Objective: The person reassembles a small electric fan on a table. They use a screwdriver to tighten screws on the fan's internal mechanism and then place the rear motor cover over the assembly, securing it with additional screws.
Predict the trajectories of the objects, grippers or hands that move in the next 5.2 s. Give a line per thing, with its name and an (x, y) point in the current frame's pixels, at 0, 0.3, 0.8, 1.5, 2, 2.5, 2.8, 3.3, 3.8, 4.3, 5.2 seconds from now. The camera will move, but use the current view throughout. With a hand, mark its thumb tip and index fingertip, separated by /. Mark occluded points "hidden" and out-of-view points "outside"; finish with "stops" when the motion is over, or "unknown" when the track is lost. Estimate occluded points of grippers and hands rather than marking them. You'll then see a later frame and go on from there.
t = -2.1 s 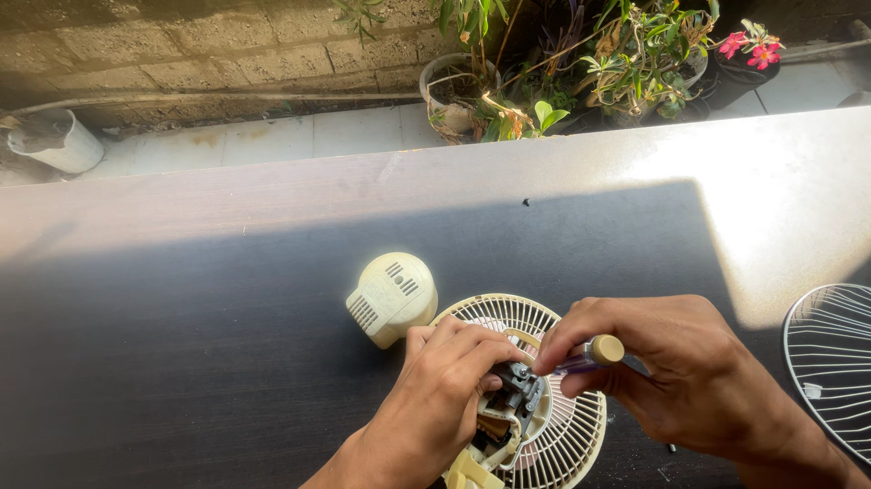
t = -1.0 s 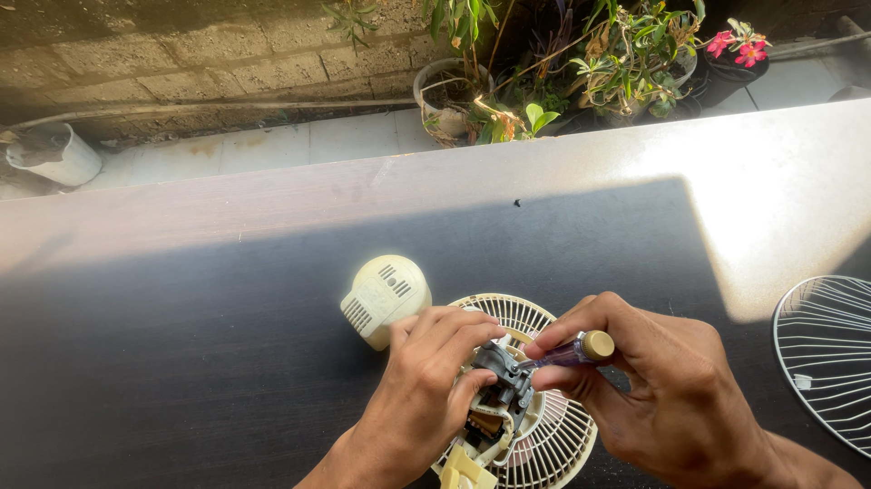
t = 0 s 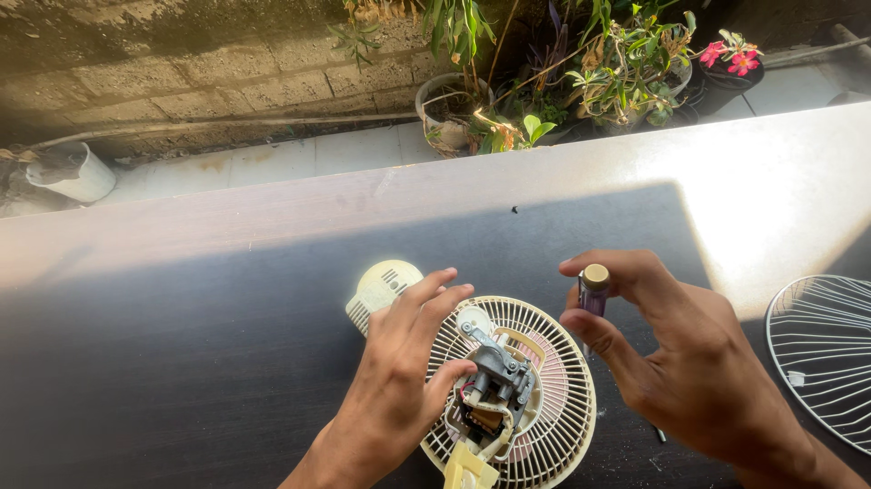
purple-handled screwdriver: (592, 296) (590, 286) (597, 281) (593, 284) (591, 286) (553, 353) (526, 358) (521, 362) (555, 309) (528, 351) (542, 336)
left hand: (471, 373)/(462, 293) (480, 380)/(492, 328) (478, 366)/(481, 325) (463, 362)/(474, 326) (444, 356)/(463, 329) (448, 372)/(470, 352) (423, 413)/(469, 361) (452, 464)/(454, 407) (451, 421)/(455, 371) (459, 459)/(451, 385) (464, 317)/(463, 308)
right hand: (570, 327)/(573, 266) (568, 312)/(555, 263) (574, 309)/(558, 253) (567, 324)/(556, 259) (565, 326)/(552, 258) (551, 401)/(527, 348) (533, 401)/(494, 351) (519, 391)/(486, 349) (538, 334)/(515, 283) (523, 396)/(497, 345) (528, 365)/(510, 324)

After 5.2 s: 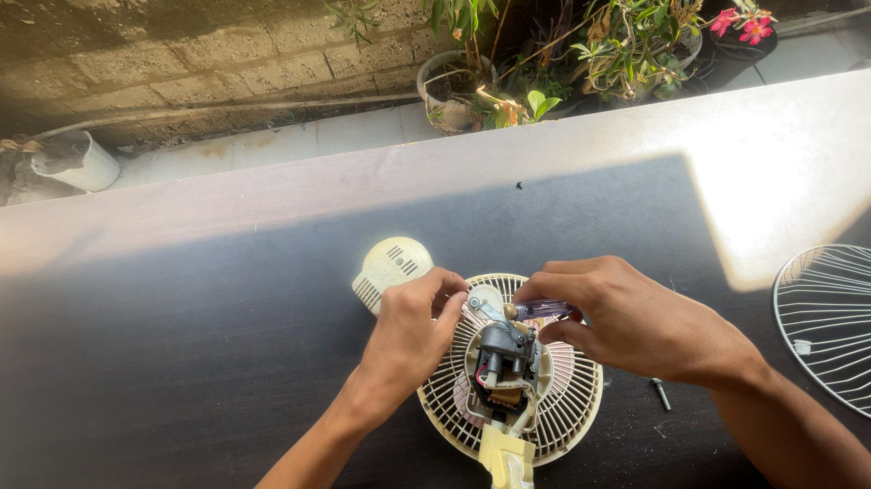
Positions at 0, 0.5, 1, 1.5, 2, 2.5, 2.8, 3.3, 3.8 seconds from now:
purple-handled screwdriver: (544, 310) (539, 321) (542, 303) (549, 286) (544, 327) (574, 338) (570, 334) (586, 273) (574, 286)
cream vented motor cover: (392, 270) (392, 270) (392, 270) (399, 276) (414, 305) (492, 337) (492, 335) (510, 282) (517, 290)
left hand: (465, 295)/(465, 286) (473, 308)/(476, 280) (481, 311)/(484, 288) (424, 306)/(392, 237) (482, 347)/(398, 244) (497, 355)/(480, 281) (493, 363)/(475, 288) (473, 296)/(471, 254) (483, 319)/(473, 274)
right hand: (530, 339)/(511, 300) (532, 362)/(505, 316) (531, 321)/(500, 280) (530, 308)/(513, 275) (511, 360)/(495, 273) (511, 349)/(523, 277) (506, 345)/(517, 276) (526, 265)/(532, 221) (513, 341)/(512, 227)

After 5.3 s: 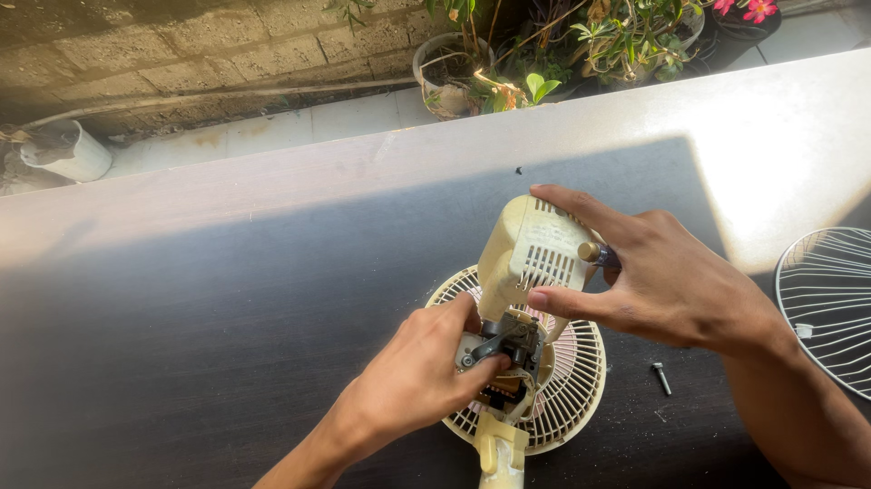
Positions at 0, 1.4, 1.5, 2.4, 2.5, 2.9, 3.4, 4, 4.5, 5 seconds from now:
purple-handled screwdriver: (603, 255) (602, 262) (602, 262) (606, 260) (606, 260) (627, 289) (624, 306) (559, 361) (563, 363) (556, 363)
cream vented motor cover: (538, 258) (537, 261) (537, 261) (536, 259) (535, 260) (548, 289) (547, 303) (513, 351) (511, 360) (514, 360)
small cream electric fan: (516, 361) (515, 358) (515, 358) (513, 360) (511, 361) (509, 362) (510, 362) (504, 360) (496, 352) (496, 351)
left hand: (504, 364)/(488, 323) (497, 388)/(477, 358) (501, 392)/(479, 353) (525, 462)/(497, 348) (525, 448)/(504, 339) (546, 422)/(487, 303) (515, 434)/(489, 311) (498, 423)/(498, 283) (491, 431)/(495, 301) (493, 424)/(494, 307)
right hand: (531, 307)/(535, 193) (528, 315)/(533, 196) (528, 316)/(534, 197) (537, 311)/(538, 196) (534, 313)/(538, 190) (568, 358)/(527, 214) (569, 380)/(528, 230) (530, 444)/(507, 290) (551, 433)/(503, 302) (563, 390)/(512, 297)

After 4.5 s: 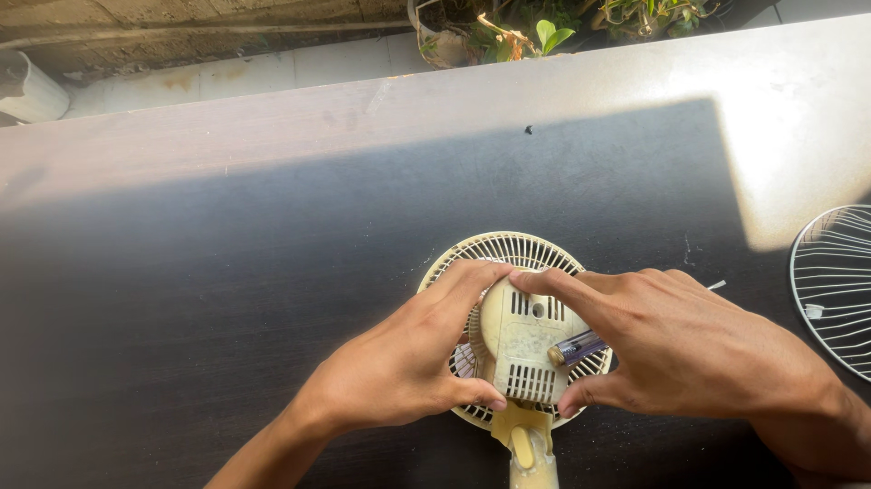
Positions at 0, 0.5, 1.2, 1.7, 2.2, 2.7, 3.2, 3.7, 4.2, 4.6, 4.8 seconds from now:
purple-handled screwdriver: (582, 346) (572, 345) (578, 343) (584, 335) (579, 337) (644, 272) (612, 296) (619, 327) (702, 237) (649, 242) (641, 254)
cream vented motor cover: (528, 342) (529, 342) (532, 345) (529, 341) (530, 340) (533, 340) (535, 332) (545, 356) (541, 345) (537, 339) (537, 338)
small cream electric fan: (514, 336) (512, 334) (525, 346) (521, 341) (514, 332) (544, 329) (539, 313) (519, 321) (521, 315) stops
left hand: (507, 421)/(513, 279) (509, 412)/(510, 285) (496, 427)/(506, 283) (502, 423)/(510, 277) (500, 415)/(506, 275) (504, 415)/(511, 265) (509, 415)/(524, 263) (494, 406)/(531, 295) (507, 382)/(525, 292) (517, 389)/(529, 284) (513, 394)/(530, 281)
right hand: (568, 419)/(517, 278) (579, 374)/(526, 273) (577, 390)/(510, 273) (577, 389)/(521, 267) (574, 381)/(509, 266) (628, 278)/(595, 226) (606, 304)/(553, 264) (602, 357)/(553, 299) (647, 248)/(620, 202) (631, 269)/(598, 227) (628, 271)/(589, 237)

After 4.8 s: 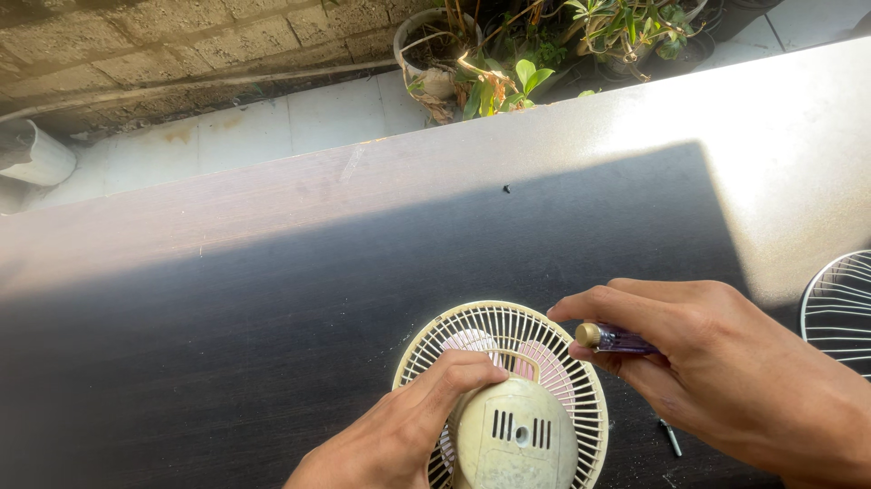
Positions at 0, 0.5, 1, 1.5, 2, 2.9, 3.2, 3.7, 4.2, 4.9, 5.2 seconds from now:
purple-handled screwdriver: (622, 340) (621, 344) (630, 359) (754, 393) (846, 384) (651, 402) (653, 392) (652, 394) (587, 392) (568, 433) (569, 423)
cream vented motor cover: (514, 441) (514, 441) (515, 436) (523, 416) (524, 414) (541, 423) (536, 433) (536, 463) (535, 472) (520, 392) (524, 427)
small cream electric fan: (499, 409) (508, 415) (520, 423) (536, 428) (551, 425) (547, 447) (553, 459) (518, 484) (495, 436) (496, 399) (493, 398)
left hand: outside/(504, 376) outside/(497, 373) outside/(504, 355) outside/(521, 342) outside/(516, 351) (567, 478)/(529, 338) (556, 424)/(504, 336) (523, 431)/(542, 389) (526, 419)/(531, 378) (523, 422)/(526, 389) (528, 424)/(529, 390)
right hand: (610, 360)/(566, 319) (607, 367)/(566, 315) (601, 397)/(577, 336) (693, 420)/(667, 362) (792, 414)/(762, 356) (662, 418)/(670, 420) (659, 411)/(666, 409) (610, 419)/(605, 395) (569, 422)/(561, 389) (563, 455)/(548, 423) (561, 449)/(556, 414)

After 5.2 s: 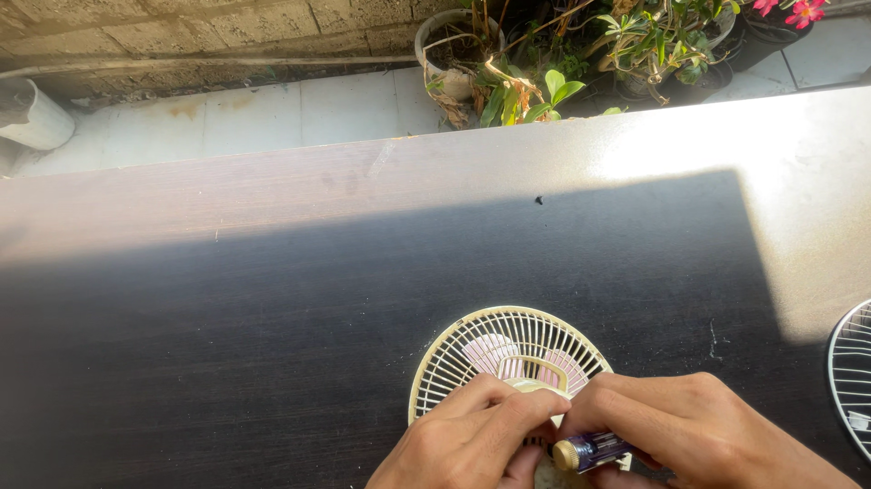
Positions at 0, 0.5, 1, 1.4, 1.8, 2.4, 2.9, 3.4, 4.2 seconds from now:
purple-handled screwdriver: (596, 448) (594, 458) (604, 449) (607, 450) (661, 392) (701, 420) (679, 482) (665, 488) (633, 465)
cream vented motor cover: (547, 448) (522, 443) (538, 435) (537, 447) (569, 450) (563, 447) (562, 460) (560, 488) outside
small cream electric fan: (514, 414) (518, 411) (519, 412) (525, 413) (530, 415) (526, 421) (527, 428) (539, 445) (552, 463)
left hand: (550, 445)/(556, 410) (558, 458)/(552, 406) (551, 437)/(536, 383) (542, 450)/(551, 392) (559, 453)/(553, 394) (562, 458)/(555, 431) (564, 460)/(561, 438) (565, 462)/(573, 445) (580, 462)/(591, 432)
right hand: (587, 476)/(581, 438) (585, 482)/(588, 454) (596, 468)/(569, 424) (593, 468)/(576, 434) (657, 425)/(620, 373) (693, 431)/(674, 348) outside/(645, 415) outside/(596, 420) outside/(580, 446)

